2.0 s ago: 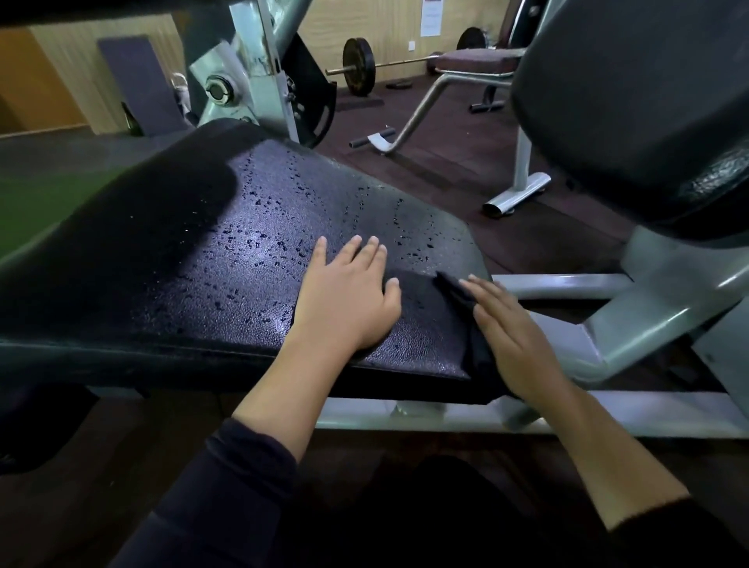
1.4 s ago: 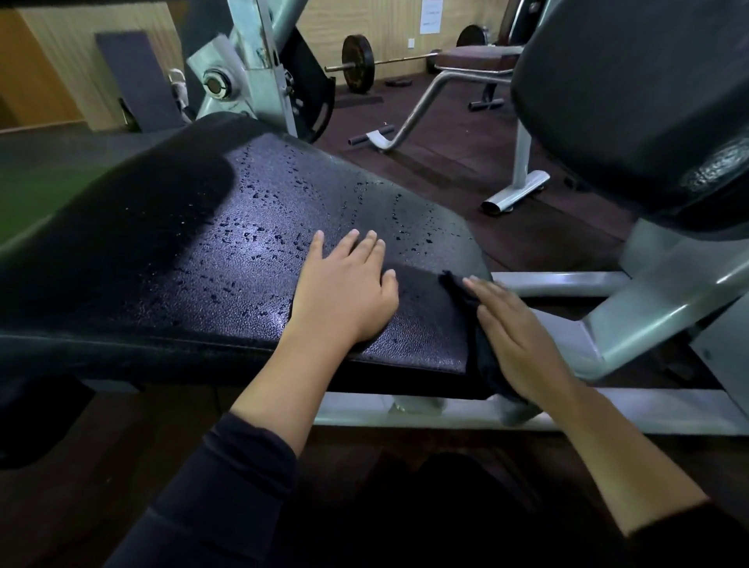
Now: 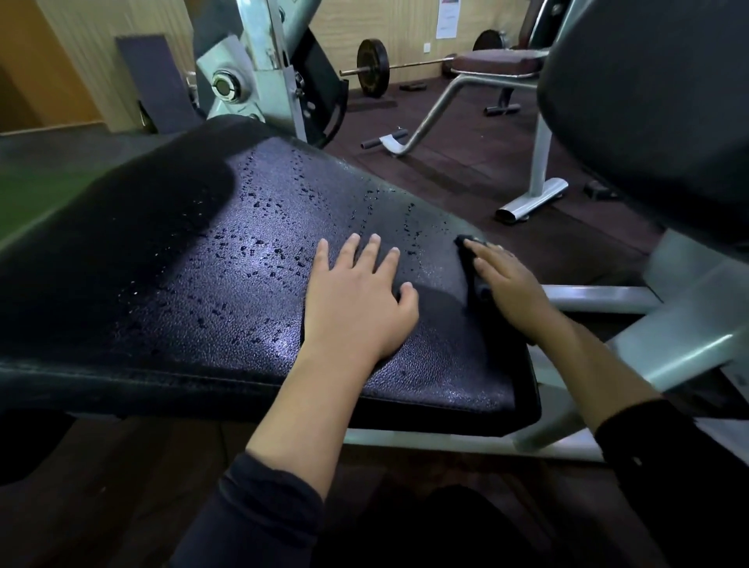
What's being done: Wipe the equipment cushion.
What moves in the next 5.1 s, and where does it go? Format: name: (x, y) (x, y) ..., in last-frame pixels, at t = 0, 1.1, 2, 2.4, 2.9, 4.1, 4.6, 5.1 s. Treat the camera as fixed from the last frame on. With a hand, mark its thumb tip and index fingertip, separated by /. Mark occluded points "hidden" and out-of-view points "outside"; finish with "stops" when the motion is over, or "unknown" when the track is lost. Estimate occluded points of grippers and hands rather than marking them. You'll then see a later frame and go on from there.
dark cleaning rag: (476, 279) (468, 280) (419, 217) (464, 264) (464, 237) (421, 329) (393, 338) (363, 313)
left hand: (409, 274)/(398, 233) (410, 273)/(398, 232) (405, 264)/(395, 223) (406, 262)/(395, 224) (407, 259)/(397, 222) (406, 239)/(386, 221) (256, 276)/(260, 228) (240, 271)/(237, 223)
right hand: (475, 260)/(463, 241) (466, 260)/(459, 237) (417, 206)/(404, 191) (460, 238)/(452, 219) (459, 215)/(447, 209) (410, 285)/(393, 261) (387, 305)/(366, 268) (344, 275)/(352, 236)

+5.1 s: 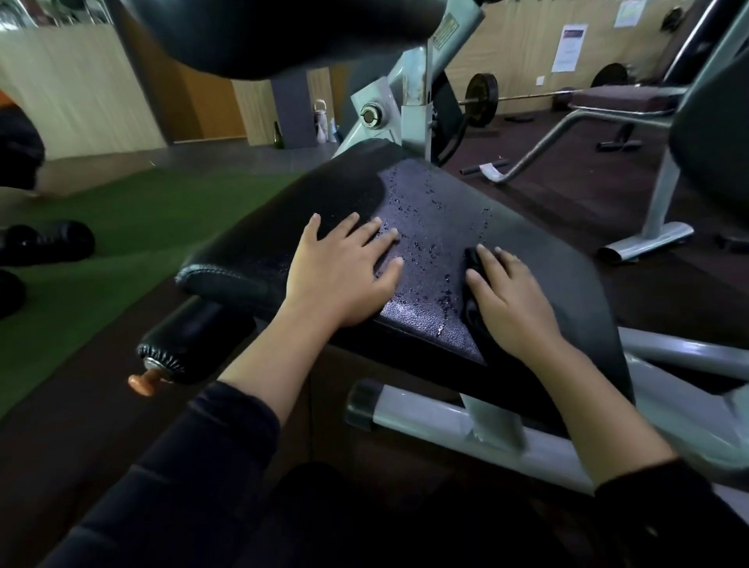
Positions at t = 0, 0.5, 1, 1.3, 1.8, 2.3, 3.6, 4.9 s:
dark cleaning rag: (477, 305) (472, 334) (434, 355) (463, 301) (484, 328) (438, 292) (421, 258) (433, 237)
left hand: (398, 251)/(395, 218) (381, 243)/(372, 212) (377, 240)/(374, 213) (379, 241)/(375, 212) (380, 240)/(379, 209) (390, 218)/(392, 193) (391, 217)/(391, 190) (408, 213)/(398, 186)
right hand: (469, 269)/(477, 241) (471, 324)/(456, 285) (433, 348)/(413, 304) (458, 285)/(440, 254) (485, 311)/(449, 286) (431, 269)/(409, 241) (413, 231)/(403, 207) (424, 220)/(418, 193)

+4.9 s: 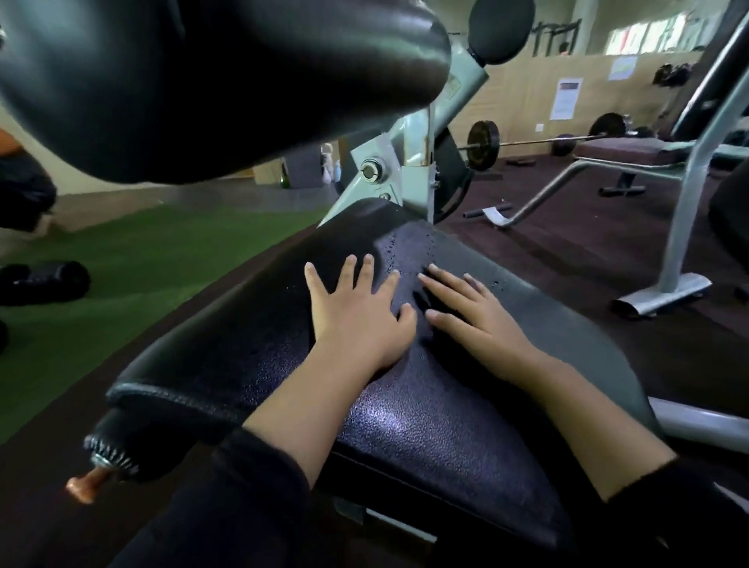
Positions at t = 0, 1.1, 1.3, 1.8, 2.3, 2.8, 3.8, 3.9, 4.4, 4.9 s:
dark cleaning rag: (435, 326) (441, 304) (443, 263) (433, 274) (468, 279) (383, 254) (365, 234) (352, 224) (372, 230) (376, 223)
left hand: (406, 297)/(396, 261) (408, 281)/(404, 249) (409, 281)/(404, 248) (408, 281)/(404, 249) (407, 280)/(402, 251) (366, 254)/(345, 225) stops
right hand: (425, 308)/(418, 271) (428, 281)/(437, 258) (439, 247)/(441, 231) (427, 261)/(430, 252) (468, 267)/(460, 249) (380, 251)/(364, 226) (358, 219)/(343, 207) (340, 208)/(327, 203) (371, 222)/(358, 205) (383, 216)/(374, 209)

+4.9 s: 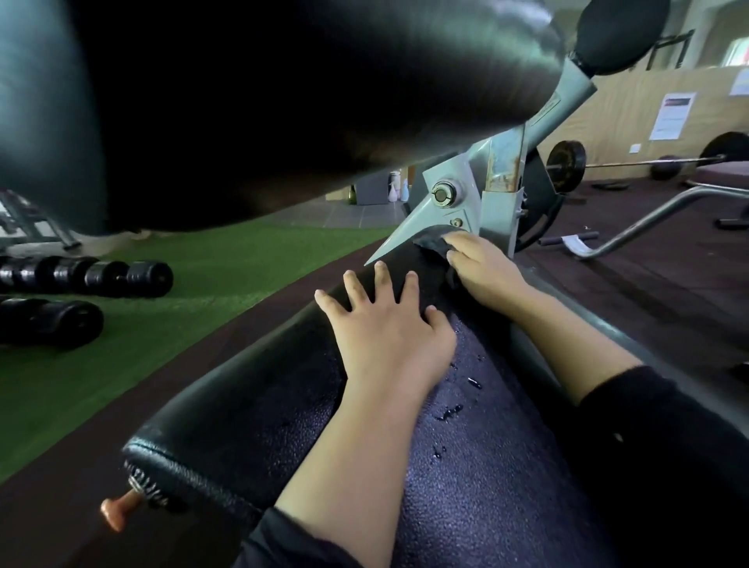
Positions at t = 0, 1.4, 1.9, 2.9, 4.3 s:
dark cleaning rag: (445, 258) (490, 418) (473, 425) (414, 300) (357, 330)
left hand: (430, 300)/(410, 262) (328, 329)/(333, 291) (322, 328)/(332, 290) (274, 348)/(273, 309) (254, 349)/(259, 320)
right hand: (454, 251)/(443, 242) (484, 395)/(453, 353) (475, 411)/(432, 371) (407, 285)/(393, 263) (337, 314)/(334, 290)

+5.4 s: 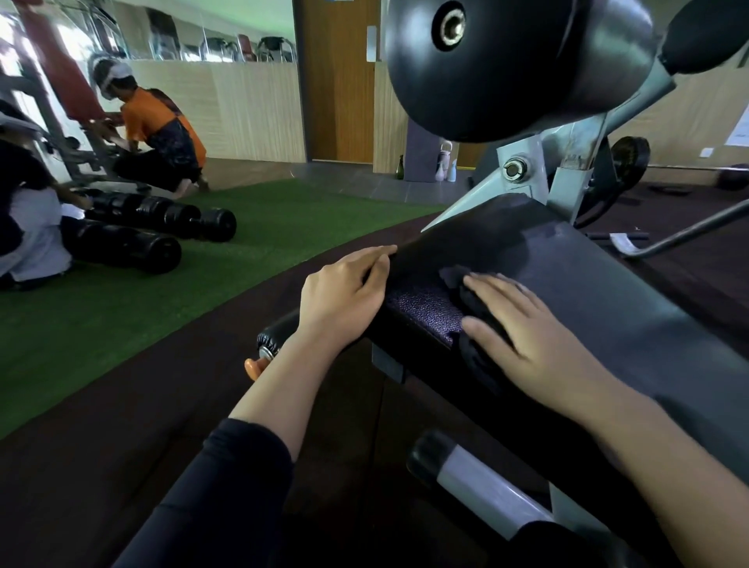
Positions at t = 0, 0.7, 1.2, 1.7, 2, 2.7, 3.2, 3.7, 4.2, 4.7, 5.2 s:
dark cleaning rag: (475, 326) (419, 278) (434, 251) (440, 270) (366, 258) (363, 273) (411, 256) (426, 282) (524, 301) (610, 307) outside
left hand: (379, 252)/(398, 243) (362, 236)/(380, 234) (452, 245)/(425, 221) (465, 273)/(447, 241) (383, 249)/(381, 244) (372, 264)/(364, 259) (459, 288)/(441, 283) (414, 249)/(417, 241) (514, 288)/(512, 254) (593, 287)/(582, 272) (731, 228)/(691, 237)
right hand: (465, 321)/(459, 274) (404, 255)/(400, 239) (457, 252)/(434, 232) (464, 266)/(453, 245) (460, 265)/(449, 247) (485, 272)/(453, 249) (491, 269)/(471, 249) (430, 266)/(430, 235) (525, 300)/(530, 267) (633, 315)/(621, 301) outside

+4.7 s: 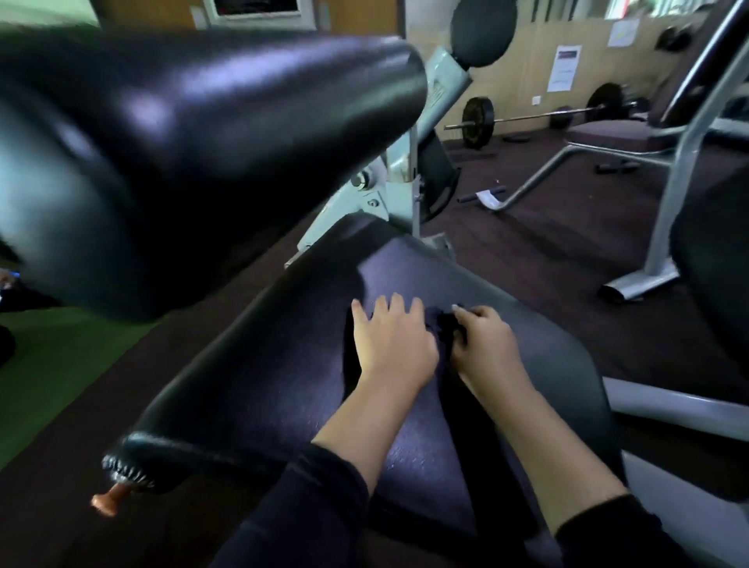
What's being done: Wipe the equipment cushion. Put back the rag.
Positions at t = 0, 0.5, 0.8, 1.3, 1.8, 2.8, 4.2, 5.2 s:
dark cleaning rag: (445, 330) (548, 308) (691, 243) hidden hidden outside (152, 94) (234, 79)
left hand: (421, 324)/(413, 305) (478, 300)/(462, 298) (514, 234)/(450, 241) unknown
right hand: (462, 336)/(453, 320) (556, 283)/(539, 260) outside/(623, 191) unknown

